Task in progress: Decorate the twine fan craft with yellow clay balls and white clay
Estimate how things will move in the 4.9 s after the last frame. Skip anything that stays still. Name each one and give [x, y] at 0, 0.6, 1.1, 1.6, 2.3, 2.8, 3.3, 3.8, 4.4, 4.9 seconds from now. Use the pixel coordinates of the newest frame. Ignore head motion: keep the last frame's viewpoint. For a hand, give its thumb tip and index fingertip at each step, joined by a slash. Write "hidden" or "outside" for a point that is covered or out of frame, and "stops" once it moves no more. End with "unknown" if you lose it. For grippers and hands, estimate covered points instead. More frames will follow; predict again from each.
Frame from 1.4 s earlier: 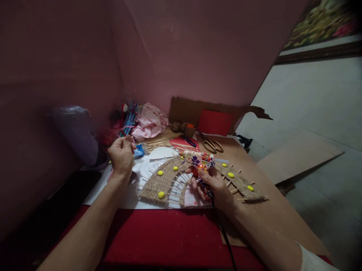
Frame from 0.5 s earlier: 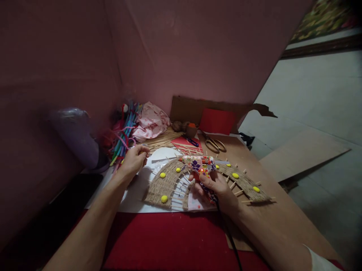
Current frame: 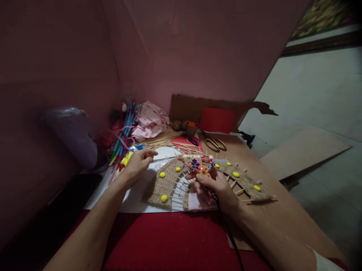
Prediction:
left hand: [154, 158]/[158, 156] [164, 174]/[165, 174] [165, 173]/[167, 173] [168, 173]/[169, 173] [171, 169]/[172, 173] [149, 142]/[146, 145] [107, 134]/[102, 143] [150, 169]/[161, 167] [153, 172]/[165, 174] [172, 166]/[167, 174]
right hand: [197, 175]/[190, 178] [198, 172]/[192, 178] [198, 171]/[191, 176] [199, 172]/[190, 176] [198, 171]/[191, 174] [199, 171]/[191, 175] [198, 171]/[191, 174] [198, 172]/[190, 176] [198, 171]/[191, 174] [201, 167]/[193, 174]

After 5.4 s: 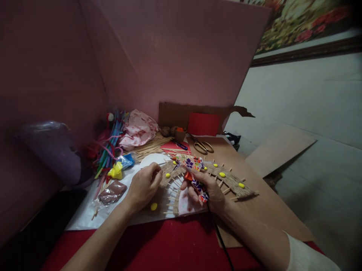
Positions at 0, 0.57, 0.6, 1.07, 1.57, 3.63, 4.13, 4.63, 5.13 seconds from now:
floral hot glue gun: [195, 170] [199, 170] [199, 170] [204, 170] [203, 169] [238, 165] [248, 180] [250, 185] [255, 198]
clear bag of yellow clay: [115, 172] [115, 172] [115, 172] [118, 171] [119, 170] [111, 150] [129, 155] [149, 161] [170, 167]
small yellow clay piece: hidden hidden hidden [120, 154] hidden [93, 157] hidden hidden hidden
left hand: [160, 172]/[161, 175] [157, 166]/[160, 166] [155, 165]/[159, 165] [124, 151]/[121, 147] [119, 161]/[119, 159] [108, 151]/[103, 150] unknown
right hand: [192, 170]/[182, 184] [192, 170]/[186, 179] [192, 170]/[187, 179] [197, 165]/[190, 175] [196, 165]/[191, 176] [230, 168]/[230, 177] [255, 184]/[246, 174] [251, 181]/[247, 171] [184, 167]/[180, 179]

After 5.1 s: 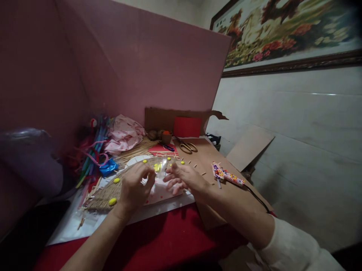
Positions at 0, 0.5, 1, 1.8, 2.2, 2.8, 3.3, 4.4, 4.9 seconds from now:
clear bag of yellow clay: [159, 166] [154, 171] [148, 170] [156, 193] [159, 187] [184, 149] hidden [173, 148] [173, 148]
left hand: [154, 173]/[153, 177] [158, 171]/[156, 170] [156, 171]/[153, 173] [160, 177]/[154, 185] [158, 177]/[154, 184] [140, 159]/[142, 162] [129, 157]/[128, 155] [125, 155]/[123, 153] [107, 160]/[104, 156]
right hand: [171, 163]/[168, 176] [162, 173]/[163, 171] [166, 163]/[165, 171] [162, 179]/[167, 184] [165, 179]/[169, 183] [187, 144]/[187, 147] [170, 147]/[169, 149] [148, 189]/[149, 191] [140, 209]/[146, 199]

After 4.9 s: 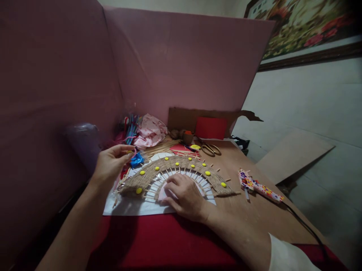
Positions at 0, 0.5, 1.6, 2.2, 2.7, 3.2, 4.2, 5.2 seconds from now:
small yellow clay piece: hidden hidden [105, 185] [107, 186] [110, 185] [112, 184] [113, 183] hidden
right hand: [162, 201]/[167, 193] [162, 205]/[168, 193] [166, 202]/[164, 190] [165, 199]/[164, 190] [165, 200]/[165, 192] [165, 199]/[165, 192] [166, 197]/[165, 194] [168, 192]/[169, 194]

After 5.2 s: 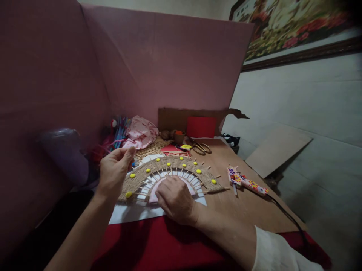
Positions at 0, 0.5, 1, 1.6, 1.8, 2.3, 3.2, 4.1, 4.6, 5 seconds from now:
clear bag of yellow clay: [186, 147] [186, 147] [186, 147] [184, 147] [183, 147] [169, 149] [157, 163] [157, 164] [157, 163] [161, 163]
twine fan craft: [170, 175] [162, 171] stops
small yellow clay piece: hidden hidden [160, 172] hidden hidden hidden hidden hidden hidden [152, 167]
left hand: [137, 149]/[135, 156] [151, 165]/[152, 170] [163, 173]/[163, 172] [160, 174]/[165, 169] [161, 174]/[166, 170] [157, 169]/[162, 171] [160, 173]/[160, 180] [161, 175]/[159, 183] [155, 169]/[154, 176] [155, 170]/[156, 163]
right hand: [157, 195]/[159, 197] [164, 187]/[164, 193] [172, 170]/[170, 173] [185, 149]/[188, 149] [186, 150]/[187, 150] [176, 150]/[174, 153] [166, 173]/[164, 175] [171, 169]/[169, 170] [168, 173]/[161, 171] [170, 171]/[165, 172]

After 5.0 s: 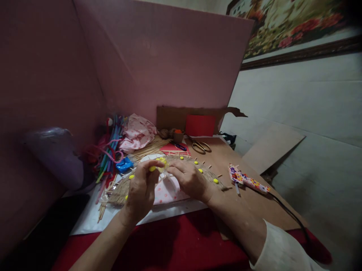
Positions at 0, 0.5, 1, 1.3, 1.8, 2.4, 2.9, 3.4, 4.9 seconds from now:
clear bag of yellow clay: [162, 164] [165, 180] [169, 183] [172, 181] [174, 178] [169, 176] [171, 167] [170, 170] [166, 188]
small yellow clay piece: [153, 169] [165, 170] [166, 171] [166, 172] hidden hidden hidden hidden hidden
left hand: [156, 172]/[157, 164] [163, 175]/[168, 166] [163, 176]/[165, 177] [164, 177]/[165, 181] [166, 177]/[169, 178] [162, 172]/[163, 174] [164, 174]/[163, 165] [163, 171]/[156, 163] [167, 174]/[166, 176]
right hand: [172, 172]/[166, 173] [174, 174]/[166, 176] [174, 176]/[168, 176] [175, 174]/[169, 175] [175, 173]/[170, 174] [174, 175]/[170, 158] [169, 173]/[169, 168] [166, 178]/[166, 176] [169, 173]/[171, 173]

